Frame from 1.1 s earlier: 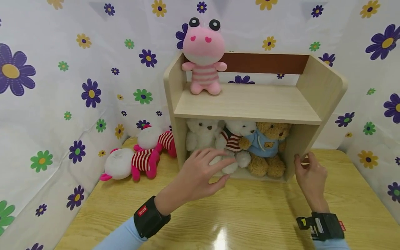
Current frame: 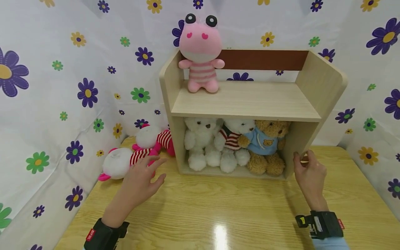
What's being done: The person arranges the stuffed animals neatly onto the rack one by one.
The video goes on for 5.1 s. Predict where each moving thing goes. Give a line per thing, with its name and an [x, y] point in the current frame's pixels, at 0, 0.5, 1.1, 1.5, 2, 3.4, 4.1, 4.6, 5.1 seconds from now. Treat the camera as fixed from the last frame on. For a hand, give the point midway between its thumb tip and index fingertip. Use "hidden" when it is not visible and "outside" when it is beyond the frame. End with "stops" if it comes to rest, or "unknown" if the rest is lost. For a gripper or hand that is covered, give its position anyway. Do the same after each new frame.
pink and white plush panda with yellow glasses: [127, 161] [128, 161] [128, 163] [129, 165] [149, 163] [148, 175] [142, 164] [137, 157] [176, 156]
left hand: [162, 165] [146, 159] [148, 157] [143, 158] [125, 152] [138, 176] [135, 170] [133, 167] [168, 164]

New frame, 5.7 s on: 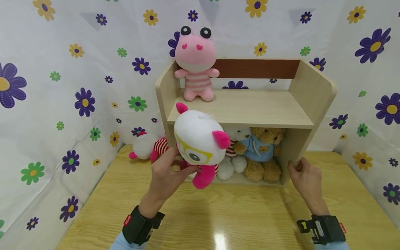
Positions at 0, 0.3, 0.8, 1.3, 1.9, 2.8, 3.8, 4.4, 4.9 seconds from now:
pink and white plush panda with yellow glasses: [200, 144] [215, 133] [234, 102] [244, 82] [244, 72] [246, 68] [240, 65] stops
left hand: [189, 157] [200, 148] [216, 123] [227, 104] [228, 92] [246, 105] [247, 107] [250, 183] [197, 190]

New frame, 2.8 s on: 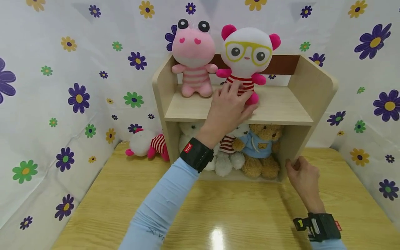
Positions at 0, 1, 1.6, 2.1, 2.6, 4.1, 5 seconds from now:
pink and white plush panda with yellow glasses: [148, 144] [148, 144] [148, 144] [148, 144] [148, 144] [130, 154] [149, 164]
left hand: [245, 102] [246, 103] [249, 181] [195, 188] [151, 165] [129, 151] [143, 164]

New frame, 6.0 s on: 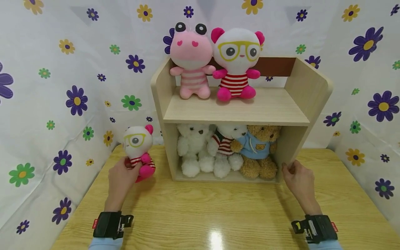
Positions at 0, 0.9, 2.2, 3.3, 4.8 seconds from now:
pink and white plush panda with yellow glasses: [139, 152] [151, 128] [271, 82] [284, 67] [281, 64]
left hand: [135, 159] [152, 147] [250, 111] [271, 103] [288, 110]

